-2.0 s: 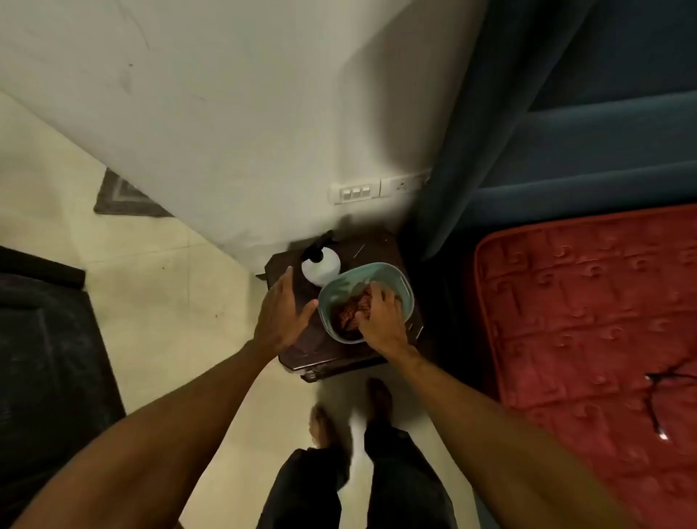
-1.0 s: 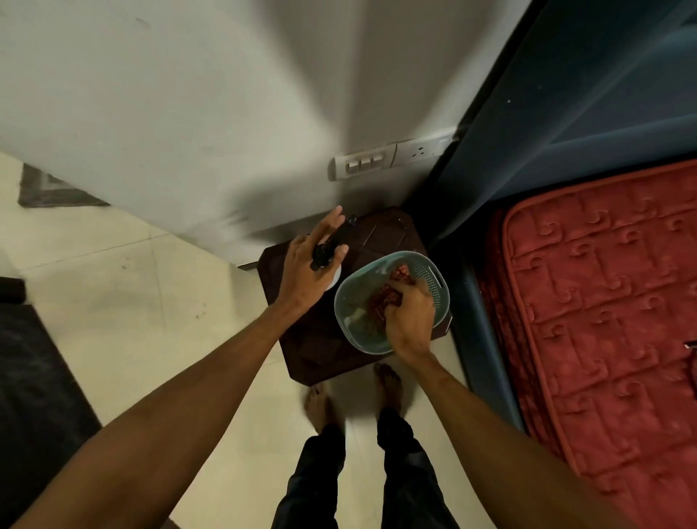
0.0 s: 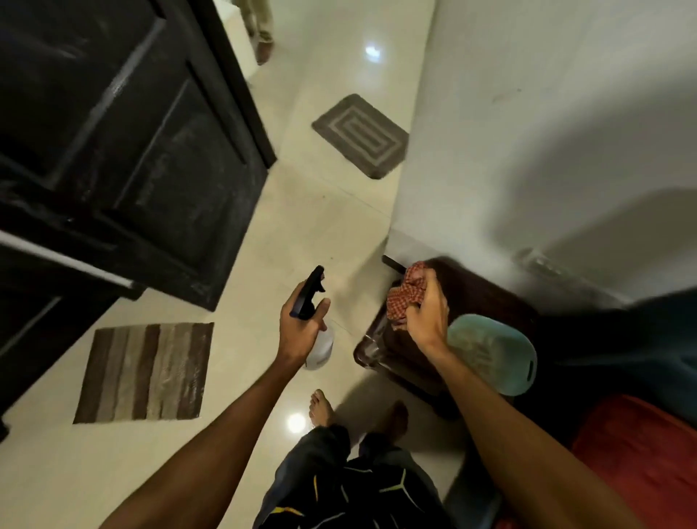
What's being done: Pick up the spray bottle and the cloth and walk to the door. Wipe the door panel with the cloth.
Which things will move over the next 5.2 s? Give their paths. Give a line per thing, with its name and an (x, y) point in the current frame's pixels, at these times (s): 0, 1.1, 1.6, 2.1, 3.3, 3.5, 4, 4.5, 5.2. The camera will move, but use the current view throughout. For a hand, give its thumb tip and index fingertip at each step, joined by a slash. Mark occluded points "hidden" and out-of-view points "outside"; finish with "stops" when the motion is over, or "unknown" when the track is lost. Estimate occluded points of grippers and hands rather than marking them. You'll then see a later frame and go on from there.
white spray bottle with black trigger: (314, 327) (158, 299) (132, 263) (131, 238) (127, 245) (115, 257) (128, 266) (135, 221) (132, 170)
red checkered cloth: (407, 297) (196, 204) (152, 172) (122, 160) (61, 202) (52, 225) (34, 174) (76, 133) (103, 68)
left hand: (328, 297)/(321, 272) (141, 265)/(130, 263) (104, 224)/(107, 232) (98, 205)/(94, 211) (89, 226)/(90, 232) (69, 236)/(67, 245) (90, 250)/(93, 252) (103, 195)/(108, 197) (105, 130)/(113, 142)
right hand: (416, 313)/(416, 276) (214, 209)/(186, 187) (163, 173)/(139, 151) (131, 159)/(106, 140) (67, 194)/(40, 186) (62, 226)/(37, 230) (50, 184)/(23, 177) (91, 143)/(65, 127) (113, 81)/(102, 55)

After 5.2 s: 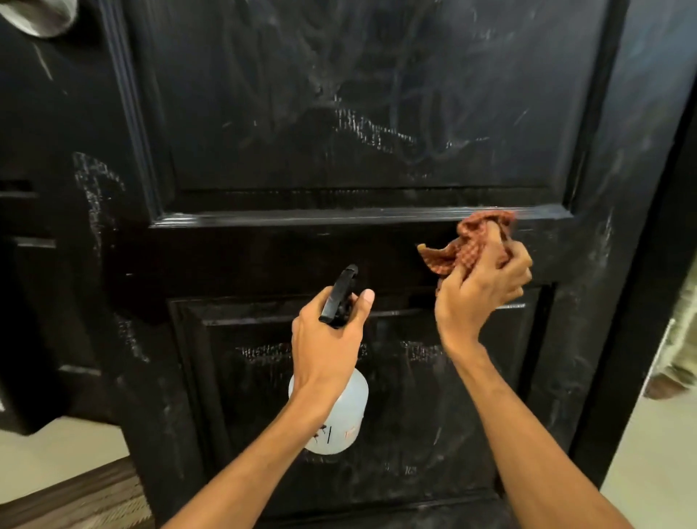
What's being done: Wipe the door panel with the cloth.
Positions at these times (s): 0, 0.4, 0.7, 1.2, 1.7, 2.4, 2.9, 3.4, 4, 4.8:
white spray bottle with black trigger: (332, 373) (377, 381) (411, 374) (386, 369) (197, 395) (46, 410) (16, 387) (74, 405) (248, 364) (394, 332)
red checkered cloth: (474, 247) (472, 269) (479, 275) (536, 246) (342, 246) (128, 191) (115, 231) (213, 270) (345, 259) (467, 228)
left hand: (369, 289)/(360, 313) (413, 296)/(404, 322) (453, 288)/(442, 309) (420, 286)/(411, 297) (217, 294)/(217, 312) (61, 306)/(66, 326) (26, 281)/(33, 303) (94, 310)/(98, 326) (271, 279)/(268, 289) (421, 243)/(418, 262)
right hand: (467, 264)/(491, 226) (469, 290)/(469, 249) (470, 298)/(475, 256) (509, 263)/(545, 220) (328, 269)/(318, 221) (120, 218)/(87, 165) (109, 265)/(75, 225) (213, 297)/(195, 259) (340, 290)/(335, 239) (457, 250)/(464, 205)

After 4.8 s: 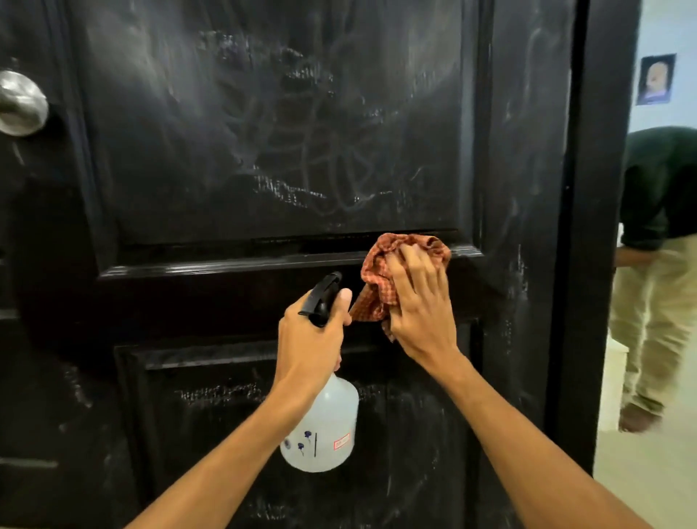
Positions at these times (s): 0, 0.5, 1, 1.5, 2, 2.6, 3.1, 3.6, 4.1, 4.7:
white spray bottle with black trigger: (321, 385) (395, 385) (412, 360) (282, 370) (154, 402) (34, 499) outside outside outside outside
red checkered cloth: (401, 273) (512, 286) (516, 243) (400, 250) (252, 283) (151, 331) (91, 354) (107, 382) (100, 409) outside
left hand: (344, 290)/(346, 310) (439, 299)/(431, 316) (453, 278)/(448, 292) (315, 288)/(308, 301) (182, 306)/(179, 320) (74, 385)/(68, 397) (41, 469)/(30, 483) outside outside outside
right hand: (395, 295)/(395, 251) (496, 302)/(516, 264) (503, 263)/(518, 219) (390, 274)/(393, 225) (245, 311)/(225, 266) (157, 368)/(126, 333) (107, 382)/(71, 355) (108, 417)/(80, 376) (106, 435)/(70, 403) outside

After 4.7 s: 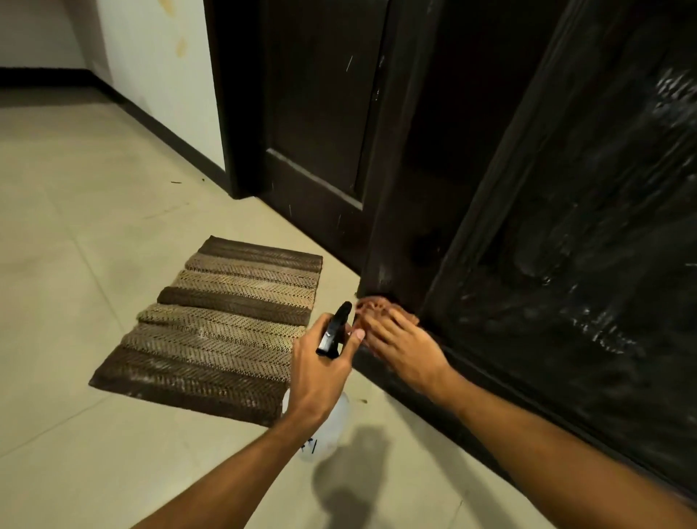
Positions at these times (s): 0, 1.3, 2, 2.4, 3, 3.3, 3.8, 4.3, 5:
white spray bottle with black trigger: (322, 390) (358, 432) (323, 430) (375, 444) (425, 482) (444, 492) outside (503, 526) outside
red checkered cloth: (380, 316) (420, 390) (380, 365) (443, 393) (487, 439) (594, 465) outside (547, 487) outside
left hand: (363, 329)/(349, 335) (395, 377)/(382, 381) (357, 376)/(348, 382) (413, 393)/(403, 393) (467, 437)/(456, 435) (486, 452)/(477, 451) (565, 515)/(547, 509) (562, 510)/(558, 491) (600, 526)/(588, 515)
right hand: (385, 356)/(362, 326) (431, 412)/(409, 389) (384, 389)/(369, 368) (463, 412)/(438, 385) (497, 470)/(477, 438) (602, 488)/(589, 450) outside (538, 482)/(557, 482) outside

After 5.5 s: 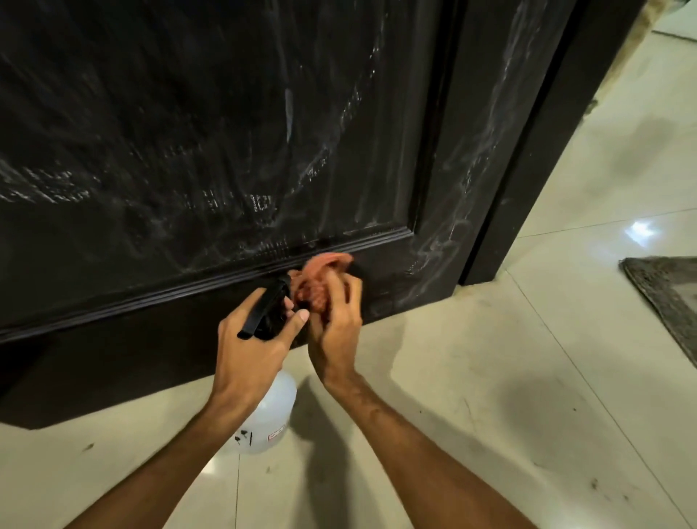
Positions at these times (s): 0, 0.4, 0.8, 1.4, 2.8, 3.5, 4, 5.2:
white spray bottle with black trigger: (262, 377) (280, 367) (301, 366) (311, 360) (246, 399) (284, 388) (265, 380) outside
red checkered cloth: (321, 280) (423, 263) (437, 243) (383, 272) (399, 300) (438, 296) (428, 222) (110, 322)
left hand: (306, 310)/(294, 309) (326, 302)/(316, 301) (348, 310)/(340, 307) (358, 302)/(351, 296) (283, 330)/(274, 330) (326, 327)/(318, 324) (304, 316)/(295, 314) outside
right hand: (313, 295)/(327, 267) (404, 279)/(434, 258) (430, 263)/(456, 234) (371, 278)/(384, 260) (375, 310)/(410, 308) (438, 292)/(450, 274) (403, 243)/(429, 209) (128, 350)/(59, 325)

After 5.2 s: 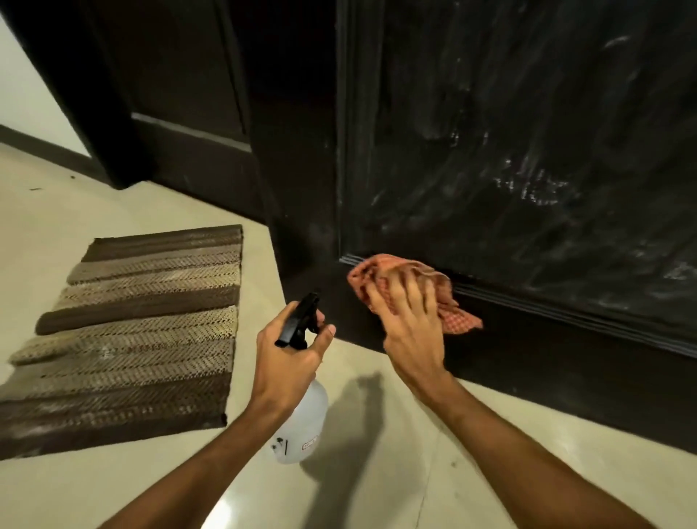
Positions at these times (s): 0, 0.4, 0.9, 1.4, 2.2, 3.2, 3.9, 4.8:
white spray bottle with black trigger: (298, 388) (242, 376) (217, 372) (231, 391) (344, 392) (497, 423) (571, 438) (494, 411)
red checkered cloth: (407, 290) (311, 217) (276, 205) (327, 325) (440, 355) (530, 396) outside outside
left hand: (333, 325)/(323, 324) (275, 311)/(266, 308) (247, 304)/(235, 301) (266, 325)/(254, 326) (377, 333)/(368, 329) (540, 377)/(537, 373) (630, 394)/(628, 387) (562, 339)/(536, 338)
right hand: (405, 318)/(377, 274) (331, 245)/(291, 207) (294, 237)/(251, 202) (324, 348)/(299, 330) (444, 382)/(414, 361) (554, 397)/(560, 385) outside outside

